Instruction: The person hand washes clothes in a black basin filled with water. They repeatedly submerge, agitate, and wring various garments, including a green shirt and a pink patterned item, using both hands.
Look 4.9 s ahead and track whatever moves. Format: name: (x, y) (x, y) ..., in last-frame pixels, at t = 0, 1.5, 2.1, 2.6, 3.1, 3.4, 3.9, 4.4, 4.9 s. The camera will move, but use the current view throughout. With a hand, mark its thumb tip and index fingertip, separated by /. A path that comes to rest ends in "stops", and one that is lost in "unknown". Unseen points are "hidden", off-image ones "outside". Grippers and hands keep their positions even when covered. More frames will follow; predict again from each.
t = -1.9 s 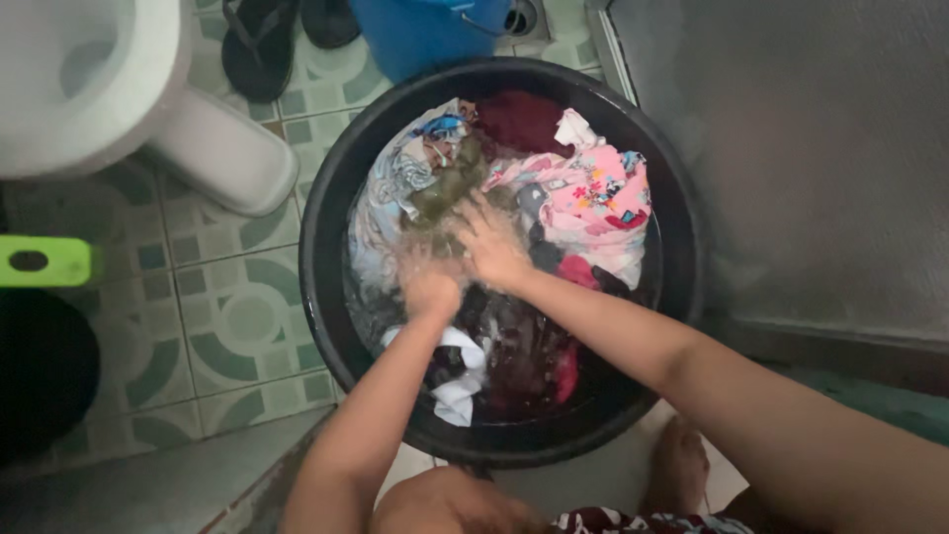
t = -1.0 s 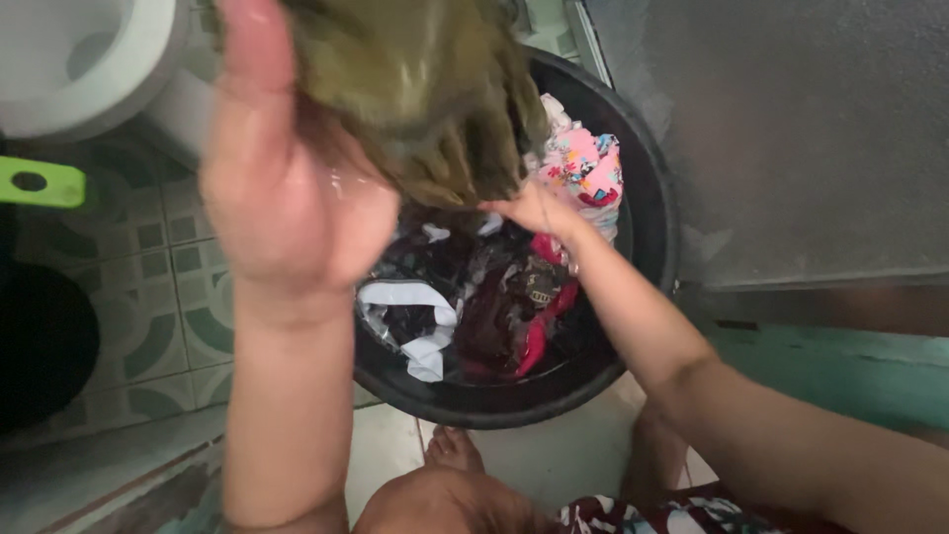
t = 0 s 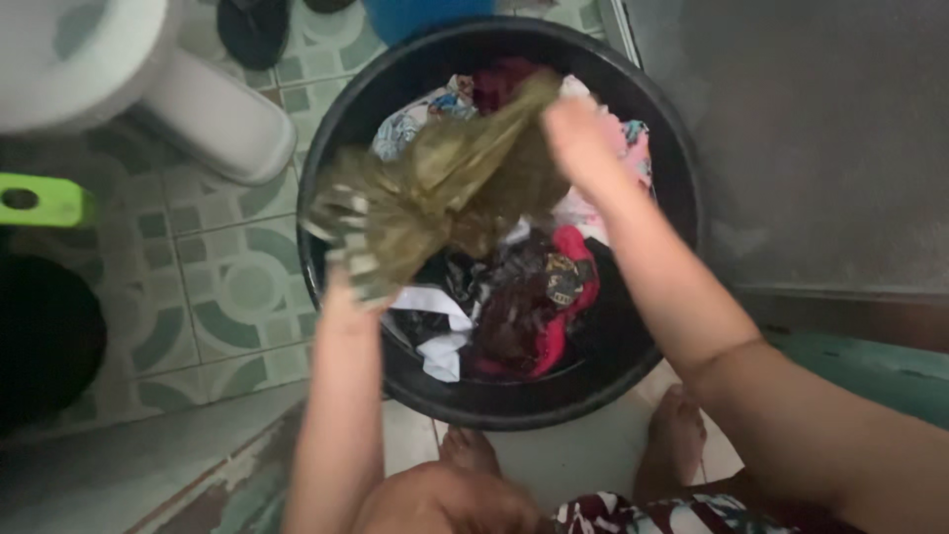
olive green shirt: (442, 185) (469, 221) (457, 212) (454, 198) (482, 231) (455, 237) (445, 206) (462, 194) (440, 229)
left hand: (388, 219)/(396, 207) (444, 214)/(477, 211) (428, 213)/(411, 231) (405, 182)/(431, 191) (442, 224)/(474, 221) (425, 222)/(395, 223) (453, 211)/(400, 211) (466, 190)/(487, 168) (421, 206)/(455, 195)
right hand: (542, 117)/(540, 114) (492, 153)/(485, 144) (461, 215)/(460, 174) (465, 150)/(462, 142) (493, 167)/(487, 154) (490, 207)/(481, 162) (458, 195)/(455, 145) (491, 238)/(487, 183) (454, 263)/(434, 230)

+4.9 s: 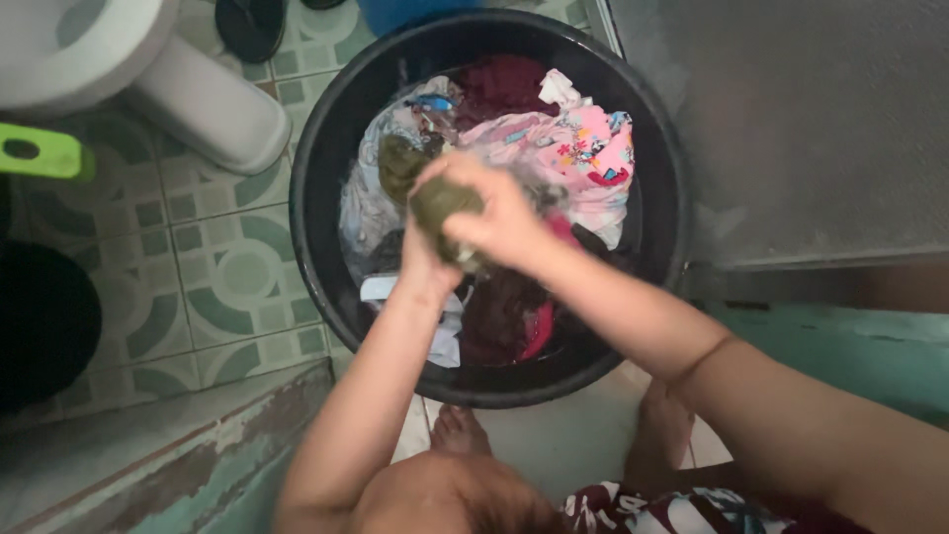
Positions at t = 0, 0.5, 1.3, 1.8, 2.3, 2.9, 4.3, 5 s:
olive green shirt: (436, 200) (451, 195) (461, 185) (447, 205) (468, 208) (461, 202) (427, 171) (469, 205)
left hand: (417, 181)/(451, 171) (452, 220)/(418, 200) (417, 133)/(410, 124) (435, 196)/(467, 191) (451, 217)/(411, 200) (400, 205)/(430, 192) (420, 228)/(370, 219) (456, 189)/(484, 202)
right hand: (449, 227)/(429, 196) (471, 196)/(458, 164) (483, 215)/(466, 153) (446, 222)/(437, 212) (466, 190)/(475, 159) (455, 149)/(468, 137) (454, 162)/(463, 128) (481, 129)/(509, 135)

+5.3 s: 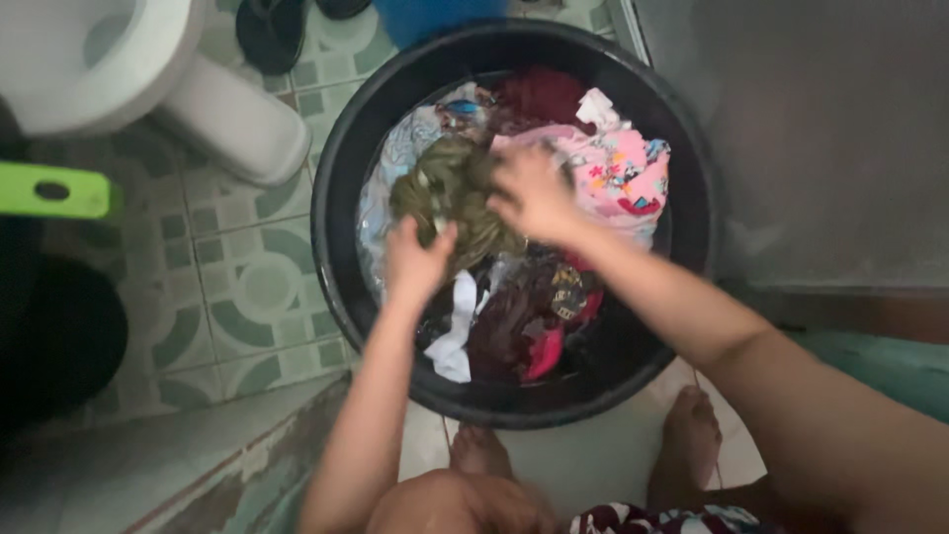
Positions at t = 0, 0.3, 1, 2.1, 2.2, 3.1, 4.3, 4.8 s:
olive green shirt: (457, 200) (456, 199) (472, 197) (458, 208) (459, 208) (430, 168) (456, 209) (470, 181)
left hand: (455, 227)/(410, 216) (460, 248)/(439, 235) (412, 183)/(449, 175) (470, 246)/(441, 236) (470, 240)/(440, 231) (358, 160)/(393, 130) (440, 221)/(421, 227) (419, 171)/(450, 161)
right hand: (493, 205)/(496, 178) (474, 206)/(481, 180) (495, 224)/(489, 184) (467, 227)/(458, 178) (463, 218)/(456, 170) (512, 174)/(510, 156) (467, 196)/(466, 163) (515, 218)/(505, 163)

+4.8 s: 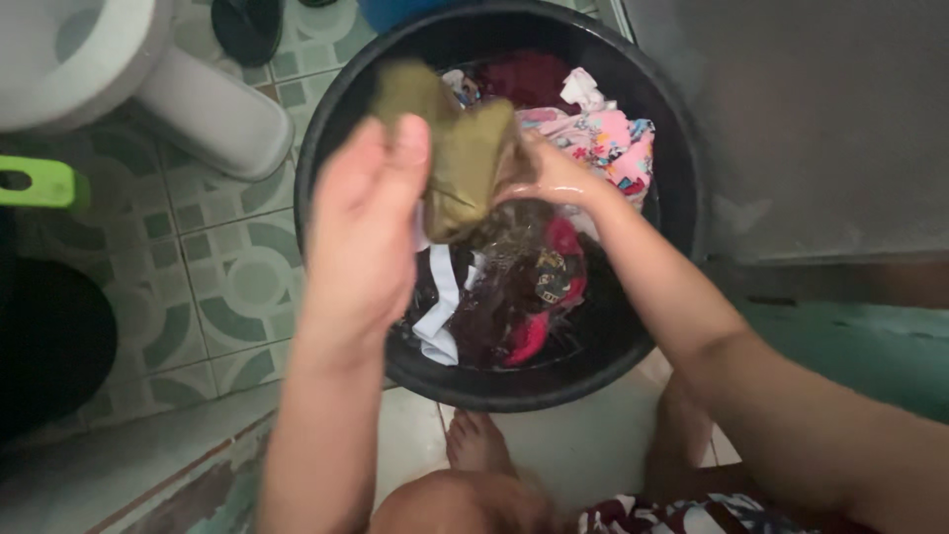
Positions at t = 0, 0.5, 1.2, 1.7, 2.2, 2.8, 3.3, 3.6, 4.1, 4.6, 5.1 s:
olive green shirt: (457, 156) (457, 201) (439, 172) (444, 166) (460, 192) (444, 205) (433, 175) (435, 185) (419, 157) (474, 192) (433, 173)
left hand: (403, 138)/(435, 129) (450, 174)/(478, 164) (441, 201)/(420, 197) (398, 132)/(436, 151) (374, 169)/(431, 141) (445, 219)/(436, 229) (445, 202)/(436, 209) (396, 171)/(416, 176) (305, 147)/(329, 112) (418, 186)/(452, 187) (450, 198)/(423, 209)
right hand: (504, 196)/(492, 141) (452, 210)/(457, 160) (463, 184)/(446, 145) (477, 198)/(470, 129) (498, 144)/(495, 149) (464, 200)/(457, 160) (455, 169)/(452, 142) (470, 206)/(451, 154) (515, 159)/(503, 136) (497, 142)/(515, 145) (456, 220)/(453, 156)

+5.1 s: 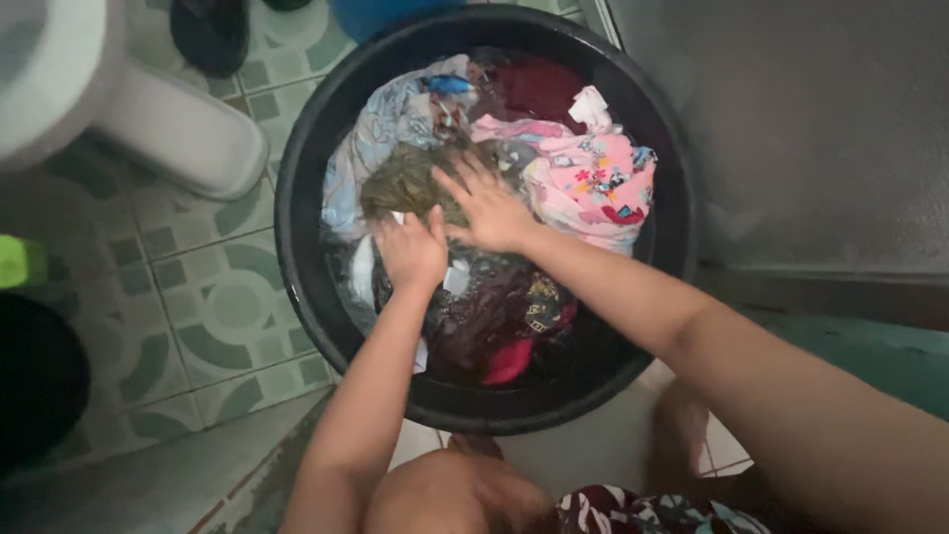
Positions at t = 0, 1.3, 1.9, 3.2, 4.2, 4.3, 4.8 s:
olive green shirt: (418, 185) (486, 219) (441, 225) (423, 178) (440, 229) (445, 227) (442, 204)
left hand: (437, 210)/(410, 222) (394, 239)/(370, 262) (448, 233)/(427, 196) (397, 211)/(413, 188) (419, 237)/(401, 251) (434, 245)/(410, 251) (441, 215)/(421, 223)
right hand: (444, 233)/(437, 168) (552, 115)/(528, 87) (449, 216)/(434, 170) (494, 255)/(489, 205) (468, 206)/(477, 164) (463, 226)/(467, 190) (469, 191)/(473, 154)

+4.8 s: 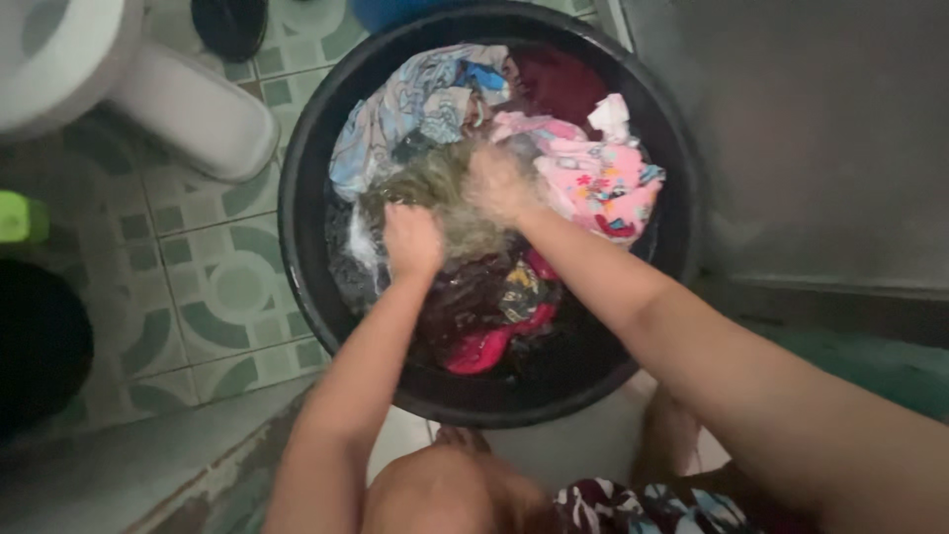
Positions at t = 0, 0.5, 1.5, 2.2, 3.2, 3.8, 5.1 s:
olive green shirt: (442, 200) (418, 166) (445, 213) (449, 201) (438, 229) (443, 218) (438, 234)
left hand: (440, 211)/(421, 219) (354, 181)/(385, 185) (433, 233)/(417, 252) (408, 183)/(403, 217) (418, 217)/(406, 237) (412, 192)/(403, 219) (423, 225)/(392, 218)
right hand: (470, 188)/(475, 150) (489, 194)/(481, 138) (439, 236)/(424, 191) (452, 232)/(455, 146) (455, 226)/(448, 186) (439, 199)/(427, 162) (457, 200)/(453, 164)

